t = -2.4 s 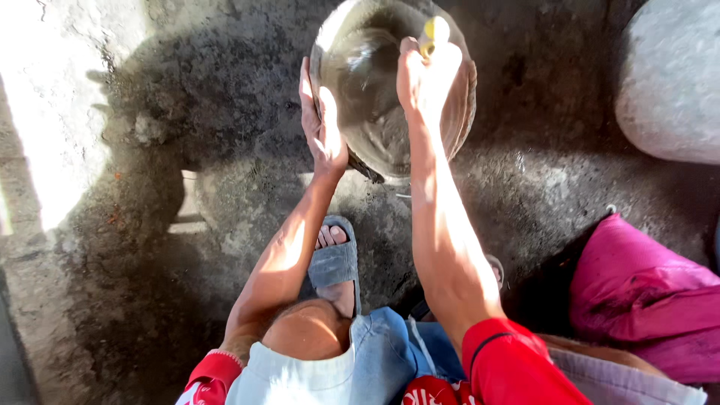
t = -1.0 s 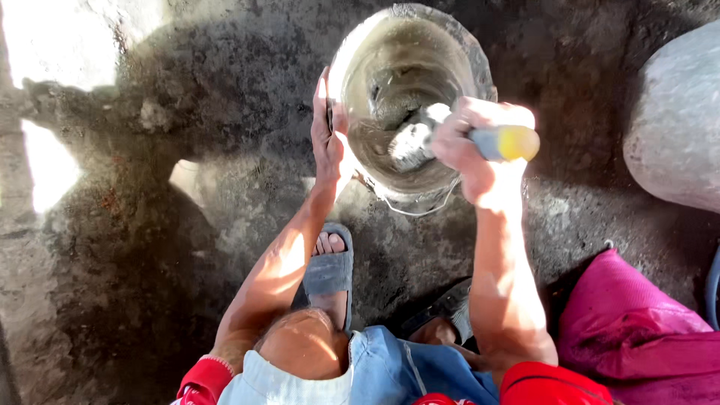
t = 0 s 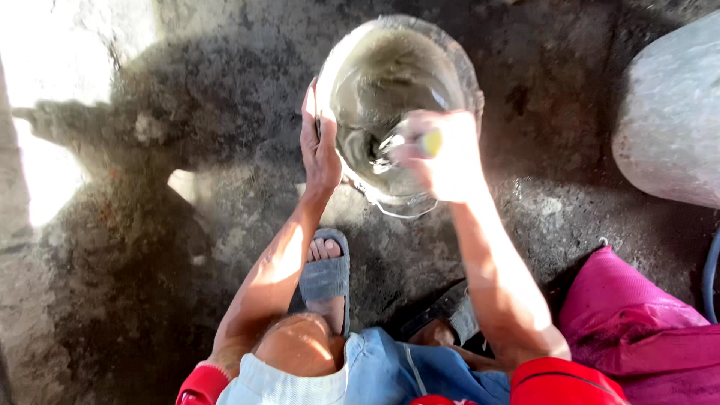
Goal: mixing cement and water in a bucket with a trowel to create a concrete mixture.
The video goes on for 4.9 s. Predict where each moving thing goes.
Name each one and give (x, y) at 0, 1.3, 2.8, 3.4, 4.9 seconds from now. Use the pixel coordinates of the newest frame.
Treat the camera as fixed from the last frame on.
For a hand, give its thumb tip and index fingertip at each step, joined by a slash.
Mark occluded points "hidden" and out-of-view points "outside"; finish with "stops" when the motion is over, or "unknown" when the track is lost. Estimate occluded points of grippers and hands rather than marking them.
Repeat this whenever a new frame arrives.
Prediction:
trowel with gray and yellow handle: (412, 144) (436, 108) (377, 67) (440, 74) (446, 157)
right hand: (386, 156)/(406, 158) (401, 118)/(432, 134) (354, 64)/(357, 90) (408, 75)/(423, 93) (427, 143)/(437, 156)

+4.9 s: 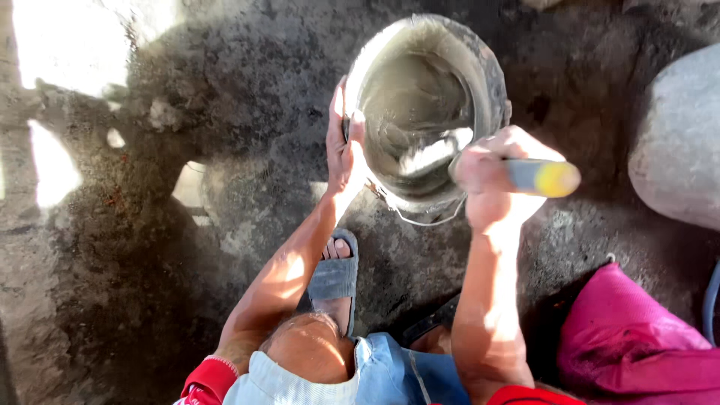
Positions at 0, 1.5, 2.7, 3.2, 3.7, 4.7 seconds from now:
trowel with gray and yellow handle: (484, 169) (421, 140) (497, 142) (472, 84) (407, 133) (468, 146)
right hand: (464, 153)/(474, 168) (399, 161)/(417, 161) (483, 129)/(488, 133) (457, 61)/(466, 90) (403, 137)/(416, 150) (457, 129)/(481, 150)

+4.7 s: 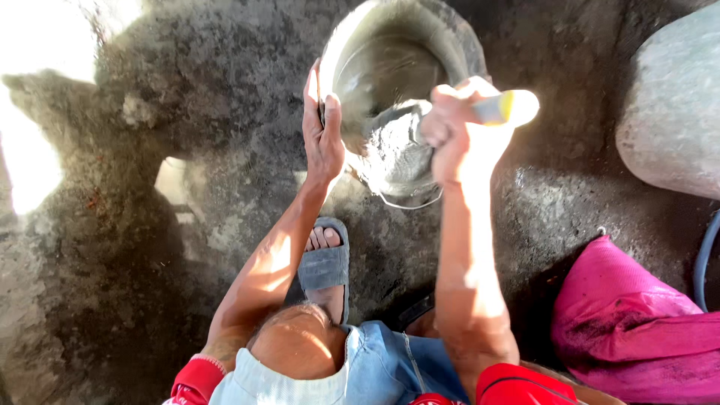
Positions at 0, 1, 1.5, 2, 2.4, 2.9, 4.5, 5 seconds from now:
trowel with gray and yellow handle: (448, 121) (379, 119) (354, 70) (492, 114) (488, 135) (454, 143) (440, 112) (441, 74)
right hand: (436, 105)/(461, 125) (387, 111)/(401, 117) (357, 49)/(363, 74) (499, 103)/(515, 116) (491, 124)/(497, 155) (477, 129)/(483, 131) (407, 127)/(442, 136) (431, 56)/(439, 90)

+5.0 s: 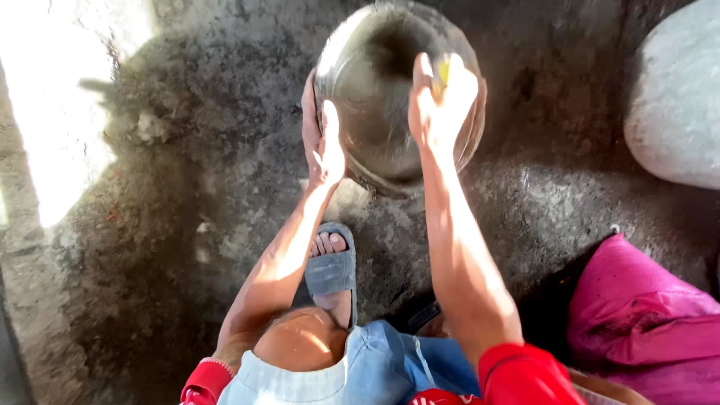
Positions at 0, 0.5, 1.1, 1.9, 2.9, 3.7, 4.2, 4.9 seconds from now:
trowel with gray and yellow handle: (439, 75) (401, 119) (377, 119) (396, 139) (455, 62) (407, 34) (442, 102) (426, 100)
left hand: (326, 106)/(312, 71) (333, 101)/(318, 63) (332, 101)/(316, 66) (338, 72)/(314, 34) (324, 66)/(314, 31) (316, 64)/(315, 33) (312, 68)/(326, 33) (310, 68)/(306, 32)
right hand: (428, 59)/(437, 90) (385, 109)/(397, 122) (376, 123)/(392, 130) (375, 145)/(393, 158) (428, 54)/(448, 85) (389, 42)/(404, 52) (404, 125)/(443, 133) (417, 80)/(421, 106)

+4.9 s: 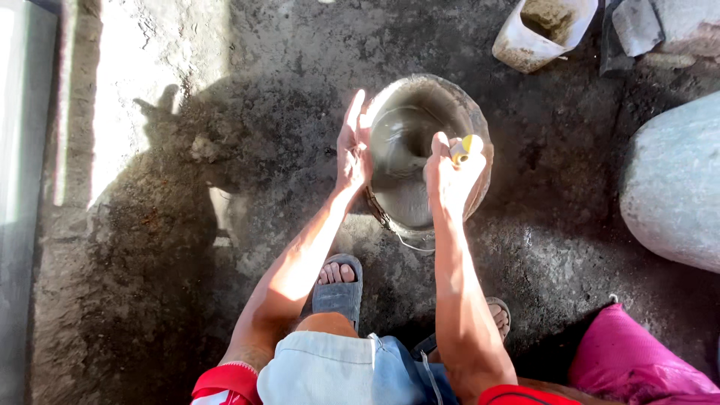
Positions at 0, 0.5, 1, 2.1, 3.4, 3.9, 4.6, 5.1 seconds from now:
trowel with gray and yellow handle: (448, 153) (416, 151) (385, 151) (459, 132) (468, 148) (411, 178) (421, 173) (395, 146)
left hand: (356, 117)/(356, 90) (357, 127)/(351, 98) (339, 150)/(350, 97) (358, 148)/(347, 119) (352, 133)/(355, 100) (354, 131)/(357, 102) (359, 128)/(357, 99) (347, 133)/(354, 98)
right hand: (442, 137)/(443, 157) (405, 150)/(409, 161) (374, 164)/(392, 176) (445, 131)/(450, 148) (462, 154)/(470, 162) (392, 186)/(407, 199) (403, 189)/(416, 199) (378, 147)/(382, 158)

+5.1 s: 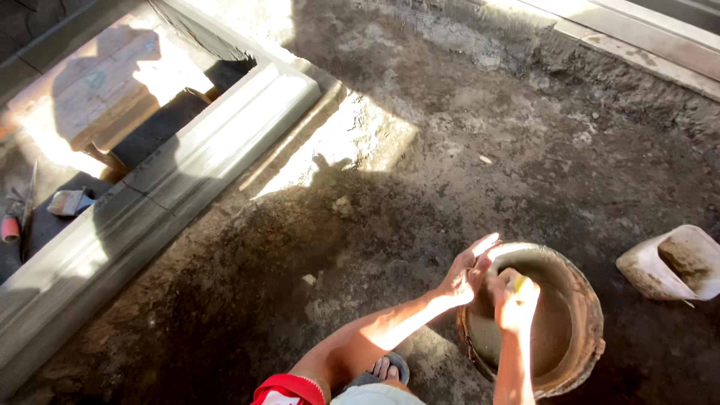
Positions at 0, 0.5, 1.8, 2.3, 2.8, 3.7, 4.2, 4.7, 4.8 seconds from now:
trowel with gray and yellow handle: (515, 285) (583, 288) (597, 299) (556, 322) (512, 296) (580, 324) (514, 298) (528, 264) (514, 281)
left hand: (484, 253)/(496, 232) (496, 254)/(501, 234) (499, 250)/(505, 230) (494, 259)/(503, 232) (490, 251)/(498, 233) (499, 247)/(505, 230) (486, 246)/(492, 228) (496, 256)/(499, 231) (485, 269)/(492, 232)
right hand: (499, 278)/(499, 288) (571, 279)/(568, 288) (575, 281)/(576, 292) (547, 321)/(551, 340) (494, 292)/(508, 311) (560, 316)/(557, 337) (492, 294)/(504, 310) (515, 259)/(523, 275) (498, 284)/(508, 297)

